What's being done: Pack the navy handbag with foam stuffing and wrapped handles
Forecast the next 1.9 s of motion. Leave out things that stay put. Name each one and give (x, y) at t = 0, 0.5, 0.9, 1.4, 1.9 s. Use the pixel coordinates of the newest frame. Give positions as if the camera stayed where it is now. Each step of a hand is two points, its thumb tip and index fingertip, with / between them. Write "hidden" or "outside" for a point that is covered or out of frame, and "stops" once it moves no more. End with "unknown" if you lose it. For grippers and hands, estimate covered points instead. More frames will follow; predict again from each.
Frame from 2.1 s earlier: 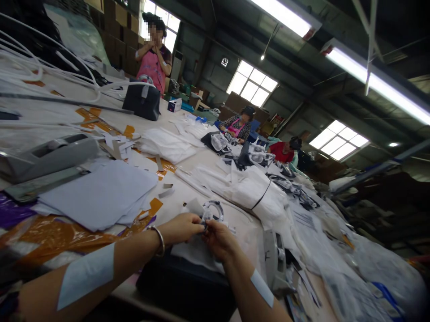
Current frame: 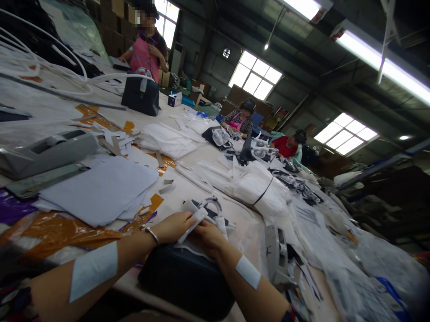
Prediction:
left hand: (198, 219)/(195, 224) (196, 219)/(190, 226) (193, 224)/(192, 228) (187, 209)/(182, 215) (164, 187)/(166, 184)
right hand: (188, 227)/(188, 221) (195, 218)/(192, 222) stops

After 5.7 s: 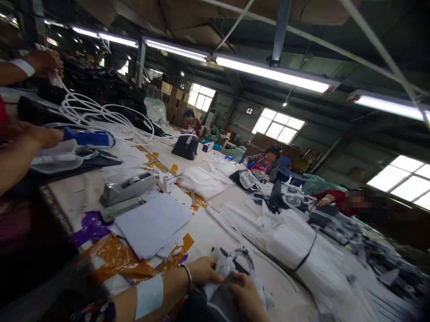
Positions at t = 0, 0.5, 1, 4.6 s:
navy handbag with white-wrapped handles: (218, 302) (219, 297) (214, 299) (232, 297)
left hand: (221, 283)/(221, 275) (220, 283)/(221, 277) (225, 284)/(222, 276) (220, 268)/(215, 276)

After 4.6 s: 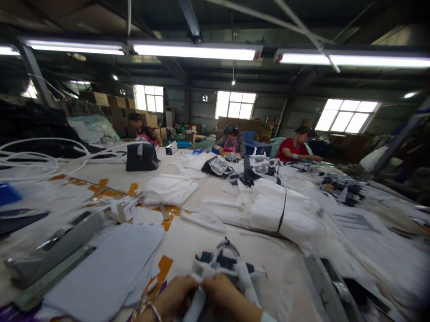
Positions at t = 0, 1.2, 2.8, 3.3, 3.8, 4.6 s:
navy handbag with white-wrapped handles: (218, 304) outside outside outside stops
small white paper strip: (200, 280) (204, 274) (204, 274) (204, 274) (201, 275) (206, 272)
left hand: (200, 279)/(197, 291) (199, 281)/(197, 289) (204, 275)/(196, 284) (204, 277)/(197, 282) (199, 279)/(196, 287) (198, 285)/(199, 288)

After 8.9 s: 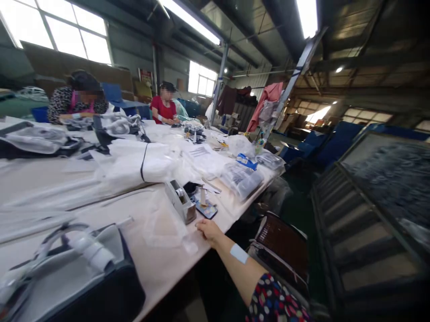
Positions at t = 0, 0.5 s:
piece of clear tape: (195, 224) (136, 241)
right hand: (195, 224)/(198, 227) (139, 240)/(141, 237)

